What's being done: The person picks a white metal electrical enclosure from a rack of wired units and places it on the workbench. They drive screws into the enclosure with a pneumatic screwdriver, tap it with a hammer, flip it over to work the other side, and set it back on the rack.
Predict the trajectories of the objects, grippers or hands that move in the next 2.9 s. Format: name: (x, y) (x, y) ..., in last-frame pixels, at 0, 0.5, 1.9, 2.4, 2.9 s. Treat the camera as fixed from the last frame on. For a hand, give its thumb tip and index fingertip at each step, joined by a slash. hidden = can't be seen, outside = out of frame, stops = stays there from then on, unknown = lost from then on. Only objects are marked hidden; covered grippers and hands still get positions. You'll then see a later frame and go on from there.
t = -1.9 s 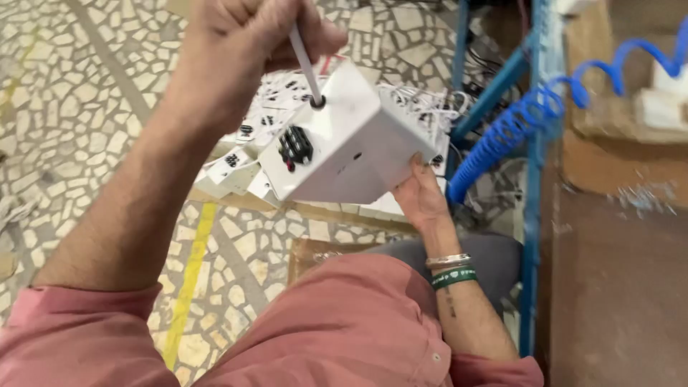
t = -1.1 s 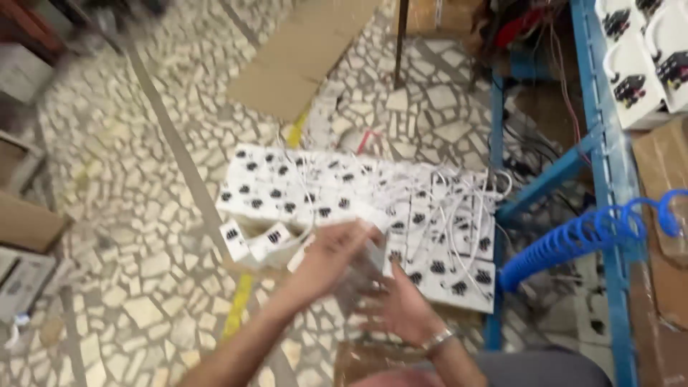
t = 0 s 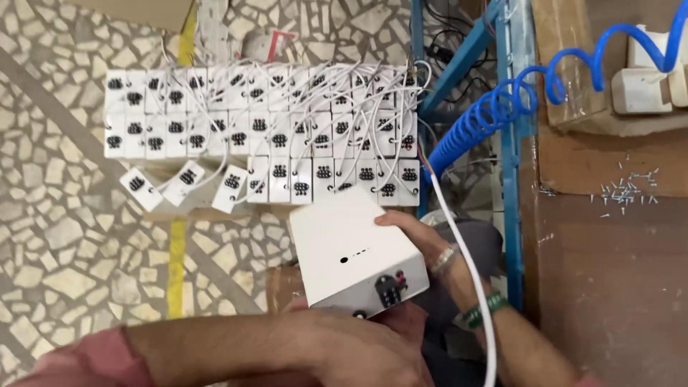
white metal enclosure with cable: (358, 253) (381, 213) (426, 169) (421, 168) (418, 152)
left hand: outside (305, 214)/(300, 209) (417, 160)/(411, 157) (411, 158)/(403, 155) (363, 185)/(362, 192)
right hand: (380, 219)/(366, 226) (427, 222)/(425, 194) unknown

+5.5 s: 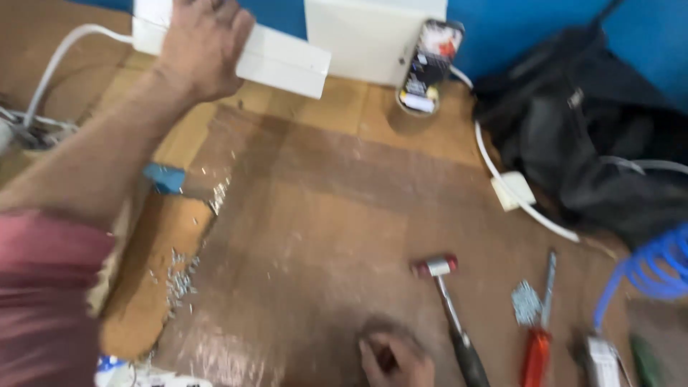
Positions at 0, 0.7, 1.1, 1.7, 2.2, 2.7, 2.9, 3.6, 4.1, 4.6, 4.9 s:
white metal enclosure with cable: (245, 52) (370, 322) (374, 329) (375, 330) (373, 328) (373, 326) (375, 325) (382, 339) stops
red-headed hammer with black grip: (453, 317) (472, 362) (511, 352) outside outside outside stops
silver pneumatic screwdriver: (604, 363) (604, 363) (604, 363) (604, 363) (604, 363) (604, 363) (604, 363) (604, 363) (604, 369) outside outside
left hand: (237, 73)/(238, 29) (361, 366)/(385, 281) outside/(430, 302) outside/(427, 304) outside/(427, 303) outside/(426, 298) outside/(428, 299) outside outside outside outside
right hand: (367, 350)/(374, 344) (460, 383)/(492, 365) (492, 382)/(512, 383) outside outside (530, 345)/(535, 343) (534, 343)/(540, 339) outside outside outside outside

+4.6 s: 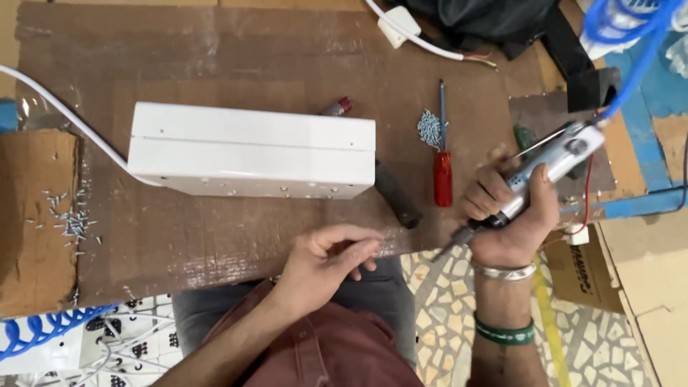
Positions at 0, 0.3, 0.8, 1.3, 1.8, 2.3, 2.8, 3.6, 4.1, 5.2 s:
white metal enclosure with cable: (253, 151) (253, 151) (253, 151) (253, 151) (238, 135) (240, 136) (247, 143) (253, 144) (256, 144) (258, 149)
silver pneumatic screwdriver: (537, 177) (566, 180) (553, 190) (534, 102) (474, 24) (474, 34) (454, 28) (459, 37) (465, 71) (500, 76)
small silver screw: hidden (378, 233) (374, 233) (358, 178) (336, 133) (333, 133) (329, 138) (332, 138) (334, 141) (340, 139)
left hand: (366, 249)/(377, 239) (361, 236)/(373, 231) (361, 231)/(371, 238) (365, 190)/(353, 130) (321, 146)/(322, 82) (320, 148)/(323, 86) (368, 194)/(337, 115) (370, 192)/(340, 131) (370, 190)/(340, 128) (362, 184)/(349, 127)
right hand: (538, 167)/(495, 164) (545, 181)/(505, 160) (526, 193)/(499, 151) (508, 88)/(485, 50) (367, 44)/(386, 10) (367, 61)/(383, 23) (339, 79)/(357, 28) (340, 69)/(376, 31) (347, 101)/(371, 58) (397, 76)/(431, 52)

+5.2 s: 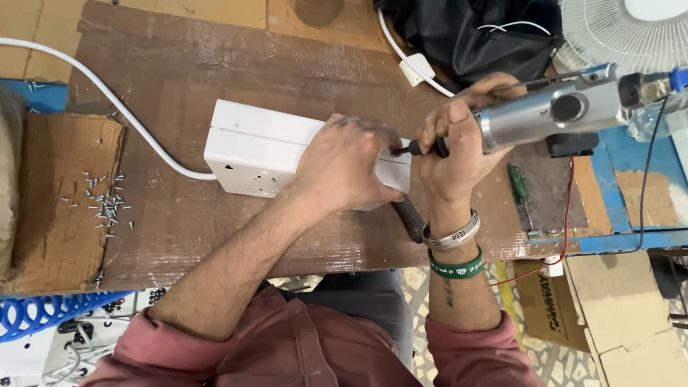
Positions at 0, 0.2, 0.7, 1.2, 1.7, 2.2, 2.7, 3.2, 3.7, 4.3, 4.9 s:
silver pneumatic screwdriver: (532, 118) (534, 114) (515, 82) (502, 73) (558, 76) (528, 195) (557, 201) (536, 206) (607, 234) (593, 214) (486, 185)
left hand: (394, 197)/(388, 145) (395, 204)/(391, 139) (400, 202)/(386, 149) (401, 195)/(384, 150) (397, 165)/(393, 154) (92, 153)/(83, 150) (152, 146)/(151, 137) (385, 204)/(376, 145) (464, 244)/(466, 245) (422, 170)/(420, 163) (405, 172)/(407, 162)
right hand: (456, 106)/(483, 91) (445, 100)/(482, 81) (434, 98)/(468, 63) (418, 94)/(441, 64) (468, 86)/(488, 61) (544, 177)/(532, 173) (521, 195)/(522, 194) (506, 201)/(514, 196) (589, 225)/(567, 210) (574, 204)/(568, 198) (477, 200)/(509, 184)

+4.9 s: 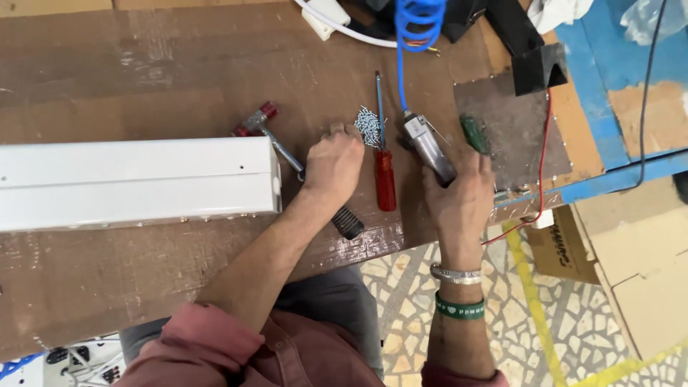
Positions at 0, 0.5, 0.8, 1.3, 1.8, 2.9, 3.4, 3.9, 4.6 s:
white metal enclosure with cable: (138, 184) (138, 184) (138, 184) (145, 179) (147, 176) (147, 178) (145, 179) (151, 177) (146, 181)
small silver screw: hidden (390, 186) (355, 224) (262, 165) stops
left hand: (345, 153)/(345, 141) (388, 191)/(387, 189) (338, 235)/(344, 225) (282, 217)/(247, 140) (284, 212)/(250, 142) (283, 213)/(249, 147) stops
right hand: (426, 173)/(456, 147) (400, 192)/(404, 175) (365, 224)/(363, 209) (271, 169)/(265, 158) (278, 167)/(265, 158) (274, 166)/(271, 147) (277, 166)/(273, 151) (271, 169)/(268, 145) (278, 168)/(275, 151)

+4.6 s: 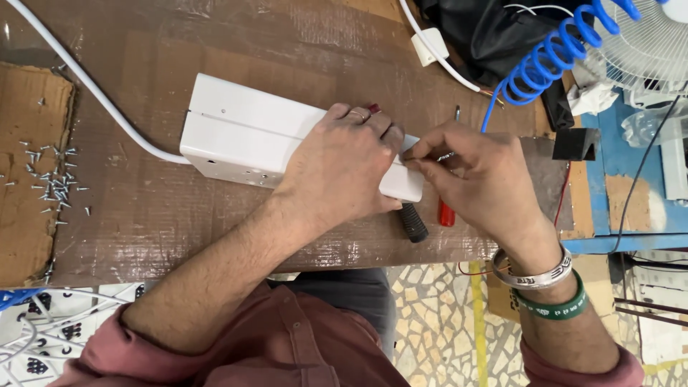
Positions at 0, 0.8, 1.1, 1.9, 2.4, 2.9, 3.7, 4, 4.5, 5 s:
left hand: (399, 207)/(379, 139) (403, 205)/(381, 139) (403, 208)/(380, 137) (406, 207)/(382, 139) (403, 205)/(383, 134) (404, 210)/(382, 137) (403, 208)/(383, 138) (399, 201)/(384, 135) (400, 208)/(385, 135) (393, 202)/(389, 126)

